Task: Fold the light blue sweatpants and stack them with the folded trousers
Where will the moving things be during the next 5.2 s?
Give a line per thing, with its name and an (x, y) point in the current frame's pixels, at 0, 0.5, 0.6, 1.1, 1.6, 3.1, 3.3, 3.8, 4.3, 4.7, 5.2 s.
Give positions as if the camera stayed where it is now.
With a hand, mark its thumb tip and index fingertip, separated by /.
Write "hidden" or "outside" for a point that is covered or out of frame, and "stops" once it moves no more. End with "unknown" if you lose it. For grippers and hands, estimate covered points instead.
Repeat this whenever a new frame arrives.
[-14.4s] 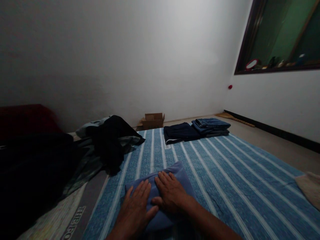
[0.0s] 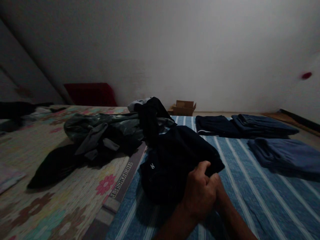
dark navy sweatpants with white logo: (178, 159) (178, 160) (178, 160) (187, 165) (192, 168) (190, 167) (191, 165) (191, 168) (188, 171) (213, 175) (208, 167)
left hand: (215, 175)/(212, 163) (220, 190)/(223, 182) (221, 193)/(225, 188) (181, 187)/(185, 185) (155, 179)/(152, 182) (159, 153)/(154, 155) (162, 148)/(156, 151) (163, 148)/(159, 149) (154, 157)/(150, 157) (173, 138)/(170, 139) (176, 169)/(174, 159)
right hand: (199, 176)/(197, 172) (200, 176)/(199, 180) (200, 174)/(202, 180) (211, 170)/(210, 164) (217, 171)/(215, 166) (224, 192)/(224, 187) (222, 184)/(227, 169) (215, 186)/(211, 172) (213, 194)/(209, 174) (224, 185)/(219, 176) (243, 169)/(235, 166)

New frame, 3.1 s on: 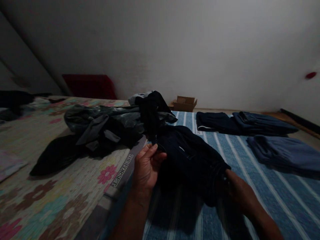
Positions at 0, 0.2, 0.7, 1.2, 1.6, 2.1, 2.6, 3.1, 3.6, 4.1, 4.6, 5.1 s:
dark navy sweatpants with white logo: (190, 160) (191, 158) (191, 161) (188, 163) (213, 167) (207, 161) (208, 161) (203, 151) (198, 155) stops
left hand: (160, 145)/(155, 147) (163, 140)/(157, 143) (164, 140)/(160, 141) (155, 148)/(151, 149) (175, 130)/(172, 131) (176, 162)/(174, 152) (164, 176)/(170, 163) (126, 136)/(125, 133) (140, 140)/(140, 139) (164, 157)/(161, 139) (158, 121)/(151, 112) (162, 171)/(156, 169)
right hand: (221, 185)/(221, 180) (220, 177)/(225, 164) (213, 179)/(210, 165) (211, 185)/(208, 168) (222, 177)/(217, 170) (241, 164)/(233, 161) (247, 161)/(235, 159) (260, 165)/(247, 164) (258, 165)/(249, 166) (257, 165)/(248, 165) (256, 170)/(248, 164) (259, 169)/(253, 166)

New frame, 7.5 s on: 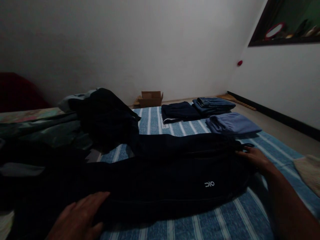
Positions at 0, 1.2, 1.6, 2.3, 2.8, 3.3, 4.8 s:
dark navy sweatpants with white logo: (165, 173) (169, 178) (166, 179) (161, 181) (162, 179) (162, 180) (165, 187)
left hand: (95, 223)/(111, 200) (128, 235)/(149, 207) (125, 235)/(152, 211) (125, 228)/(141, 203) (123, 232)/(139, 218) outside/(137, 223) (147, 161)/(145, 163)
right hand: (234, 153)/(236, 151) (246, 156)/(243, 149) (247, 159)/(245, 156) (210, 213)/(197, 202) (217, 200)/(204, 192) (232, 194)/(219, 183) (188, 142)/(184, 137)

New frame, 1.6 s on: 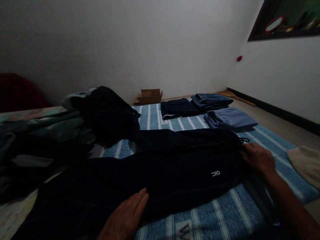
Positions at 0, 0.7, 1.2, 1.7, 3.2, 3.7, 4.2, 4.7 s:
dark navy sweatpants with white logo: (165, 170) (159, 170) (161, 170) (161, 171) (164, 178) (161, 179) (161, 176) (165, 173)
left hand: (128, 217)/(152, 197) (127, 210)/(141, 189) (126, 214)/(140, 202) (111, 232)/(138, 208) (146, 154)/(145, 156) (147, 156)/(145, 156) (147, 149)/(151, 149) (154, 147)/(151, 151)
right hand: (241, 150)/(240, 148) (205, 198)/(193, 189) (212, 187)/(200, 181) (226, 182)/(214, 173) (185, 135)/(181, 131) (174, 139)/(176, 140) (181, 131)/(179, 129) (183, 120)/(184, 118)

